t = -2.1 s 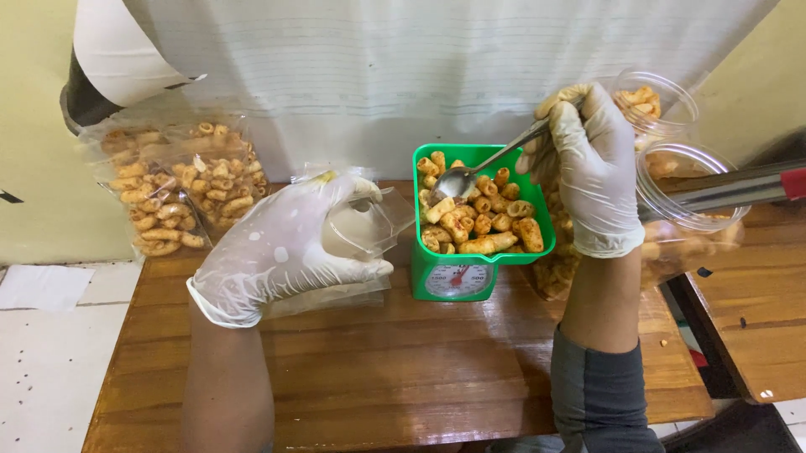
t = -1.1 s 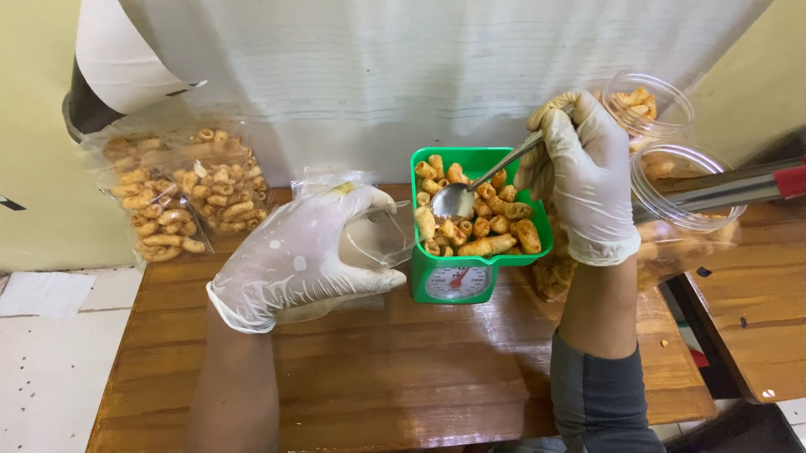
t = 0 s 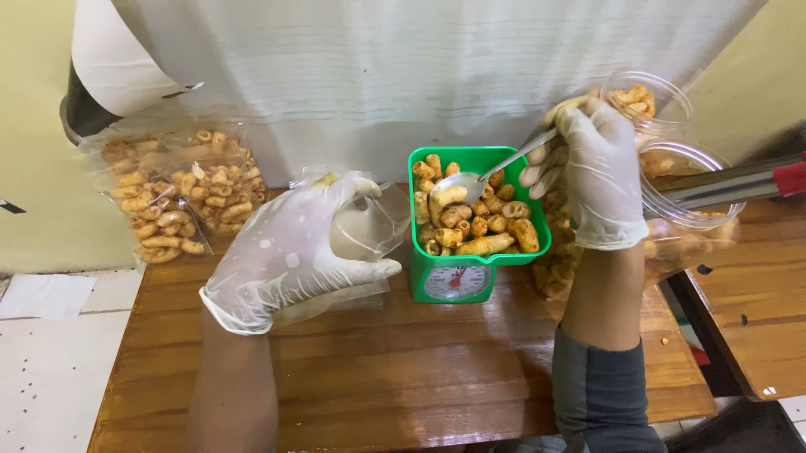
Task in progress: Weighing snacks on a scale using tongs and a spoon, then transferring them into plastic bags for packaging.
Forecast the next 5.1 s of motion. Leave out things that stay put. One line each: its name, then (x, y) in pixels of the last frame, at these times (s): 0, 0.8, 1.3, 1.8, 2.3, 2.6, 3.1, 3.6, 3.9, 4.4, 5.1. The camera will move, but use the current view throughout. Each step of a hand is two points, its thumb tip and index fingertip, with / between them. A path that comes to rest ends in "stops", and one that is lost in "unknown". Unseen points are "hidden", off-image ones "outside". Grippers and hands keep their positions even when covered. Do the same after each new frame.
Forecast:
metal spoon: (496, 169) (438, 215) (553, 184) (505, 188) (505, 181) (500, 183) (494, 186) (494, 186) (497, 179) (468, 184) (396, 239)
clear plastic bag: (360, 239) (356, 248) (343, 242) (354, 246) (360, 252) (406, 263) (407, 248) (384, 240) (372, 240) (370, 244) (367, 250)
tube-shaped snack piece: hidden hidden hidden hidden hidden hidden (444, 236) (446, 229) (441, 214) (390, 212) hidden
left hand: (397, 267)/(383, 198) (394, 291)/(394, 188) (378, 279)/(370, 193) (387, 288)/(374, 209) (395, 296)/(391, 212) (419, 299)/(419, 223) (428, 277)/(419, 201) (424, 264)/(404, 190) (409, 271)/(392, 192) (416, 278)/(392, 193) (410, 306)/(413, 183)
right hand: (558, 115)/(545, 126) (522, 197)/(508, 192) (652, 137)/(636, 146) (578, 145)/(561, 158) (565, 126)/(553, 146) (557, 124)/(545, 145) (543, 114)/(533, 138) (545, 120)/(534, 141) (553, 120)/(539, 136) (549, 133)/(532, 148) (458, 224)/(440, 221)

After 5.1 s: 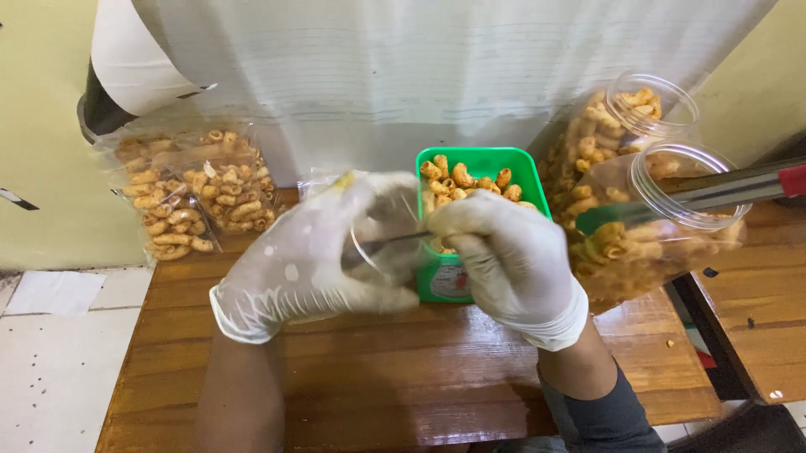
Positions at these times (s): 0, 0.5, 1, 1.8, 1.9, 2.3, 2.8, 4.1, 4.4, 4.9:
metal spoon: (403, 238) (416, 203) (573, 164) (517, 141) (519, 142) (518, 148) (514, 156) (567, 147) (542, 153) (520, 157)
clear plastic bag: (374, 248) (374, 238) (363, 235) (348, 226) (348, 225) (352, 230) (360, 231) stops
left hand: (416, 303)/(420, 184) (415, 300)/(390, 147) (409, 270)/(383, 197) (392, 257)/(365, 183) (392, 258)/(367, 185) (392, 259)/(373, 186) (403, 263)/(381, 187) (411, 269)/(376, 189) (409, 269)/(378, 193) (405, 271)/(378, 198)
right hand: (464, 223)/(446, 221) (475, 190)/(461, 184) (676, 111)/(654, 124) (571, 110)/(559, 117) (576, 106)/(564, 115) (578, 97)/(565, 117) (578, 115)/(563, 124) (645, 106)/(626, 117) (590, 120)/(578, 133) (583, 110)/(572, 136)

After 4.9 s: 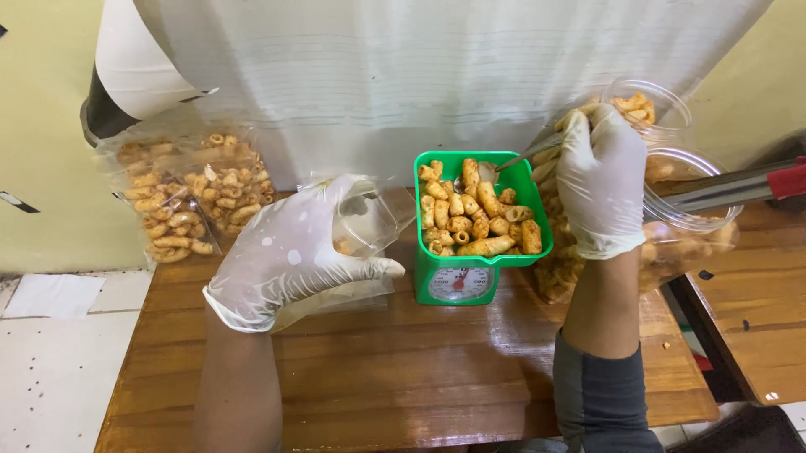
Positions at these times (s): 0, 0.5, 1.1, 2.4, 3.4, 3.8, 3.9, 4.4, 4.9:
metal spoon: (516, 160) (523, 155) (510, 154) (428, 218) (484, 133) (494, 148) (502, 147) (512, 161) (512, 164)
clear plastic bag: (359, 234) (359, 236) (360, 236) (369, 252) (359, 243) stops
tube-shaped snack piece: (471, 175) (471, 164) (448, 166) hidden hidden hidden hidden hidden hidden
left hand: (402, 272)/(376, 200) (403, 270)/(378, 201) (405, 274)/(374, 189) (403, 319)/(397, 201) (400, 295)/(382, 206) (401, 295)/(382, 200) stops
right hand: (577, 114)/(566, 139) (595, 117)/(584, 138) (590, 107)/(571, 123) (501, 217)/(483, 206) (543, 113)/(528, 117) (560, 100)/(547, 116) (571, 95)/(558, 115) (586, 102)/(570, 114) (579, 116)/(564, 120)

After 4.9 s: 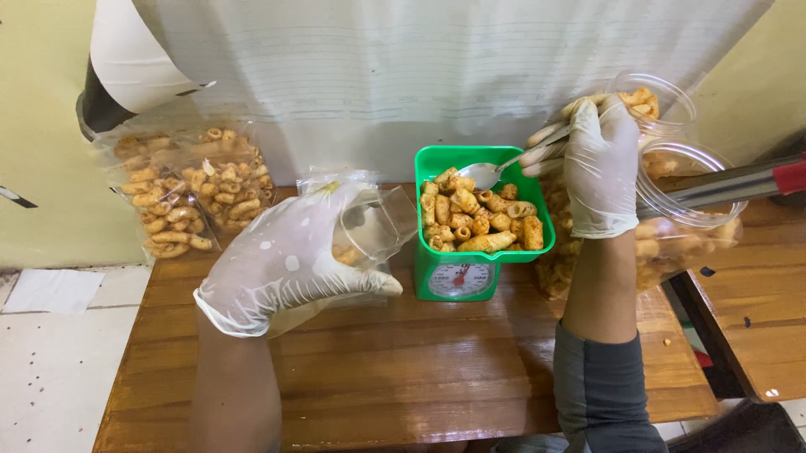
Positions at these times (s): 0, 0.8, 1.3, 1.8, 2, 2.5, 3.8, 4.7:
metal spoon: (514, 160) (443, 210) (540, 167) (522, 159) (514, 160) (504, 167) (487, 171) (476, 193)
left hand: (401, 289)/(377, 193) (411, 292)/(393, 201) (398, 286)/(377, 193) (410, 290)/(375, 201) (409, 290)/(375, 197) (409, 292)/(375, 204) (408, 290)/(377, 207) (417, 296)/(376, 234)
right hand: (582, 111)/(567, 115) (505, 200)/(502, 189) (633, 107)/(616, 119) (593, 99)/(581, 117) (587, 95)/(571, 118) (573, 96)/(558, 117) (554, 110)/(543, 122) (526, 117)/(513, 118)

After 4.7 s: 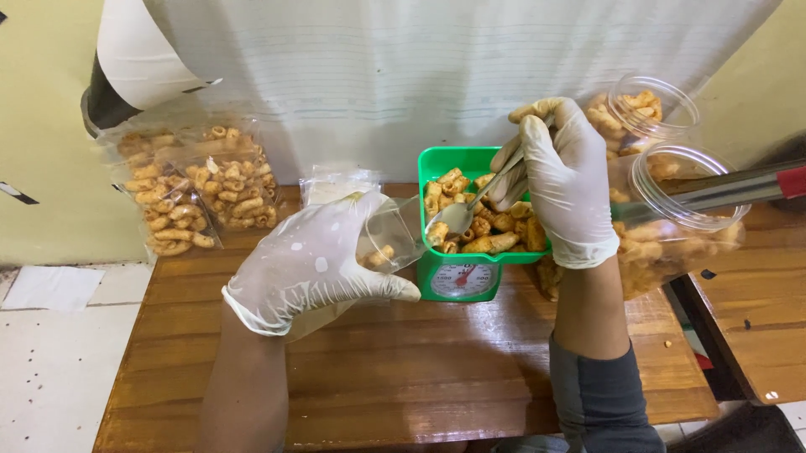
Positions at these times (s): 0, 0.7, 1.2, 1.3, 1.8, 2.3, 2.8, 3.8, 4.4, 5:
metal spoon: (481, 193) (491, 186) (468, 184) (438, 201) (477, 204) (489, 212) (449, 216) (486, 173) (493, 174) (488, 182)
clear plastic bag: (378, 247) (373, 243) (372, 243) (371, 244) (375, 245) (377, 253) (372, 250) (351, 229) (355, 232) (357, 234)
tube-shaped snack piece: (437, 233) (446, 222) (404, 217) (385, 226) (397, 238) (387, 241) (376, 250) hidden hidden hidden
left hand: (421, 295)/(381, 232) (418, 289)/(375, 220) (418, 289)/(383, 213) (418, 290)/(394, 199) (415, 313)/(412, 199) (409, 328)/(421, 198) (408, 323)/(411, 199) (393, 263)/(387, 164) (387, 258)/(381, 170) (386, 265)/(375, 184)
right hand: (532, 117)/(518, 118) (541, 117)/(530, 124) (541, 139)/(532, 136) (519, 178)/(509, 168) (597, 211)/(581, 199) (596, 195)/(557, 195) (538, 210)/(498, 223) (612, 159)/(604, 157) (552, 134)/(539, 134) (534, 120)/(526, 130)

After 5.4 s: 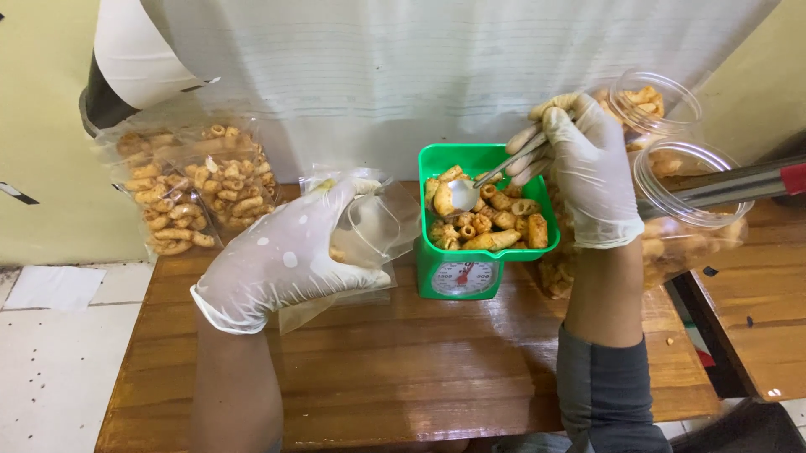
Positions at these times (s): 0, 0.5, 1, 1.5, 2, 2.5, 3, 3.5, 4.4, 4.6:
metal spoon: (492, 172) (436, 201) (578, 142) (532, 162) (519, 162) (529, 156) (516, 161) (423, 211) (541, 166) (509, 164)
tube-shaped snack piece: (443, 199) (380, 214) hidden hidden hidden hidden hidden hidden hidden hidden
tube-shaped snack piece: hidden hidden hidden hidden (478, 184) (481, 171) (456, 180) hidden hidden hidden
left hand: (387, 284)/(379, 189) (393, 296)/(387, 198) (388, 296)/(382, 194) (385, 288)/(378, 202) (385, 286)/(376, 195) (386, 288)/(378, 195) (389, 295)/(378, 214) (398, 306)/(396, 218) (381, 296)/(385, 208) (380, 293)/(381, 203)
right hand: (548, 107)/(536, 118) (512, 175)/(500, 170) (700, 102)/(682, 105) (583, 111)/(572, 120) (577, 106)/(567, 111) (602, 104)/(589, 108) (597, 100)/(581, 109) (491, 235)/(466, 220) (628, 107)/(613, 107) (568, 111)/(559, 118)

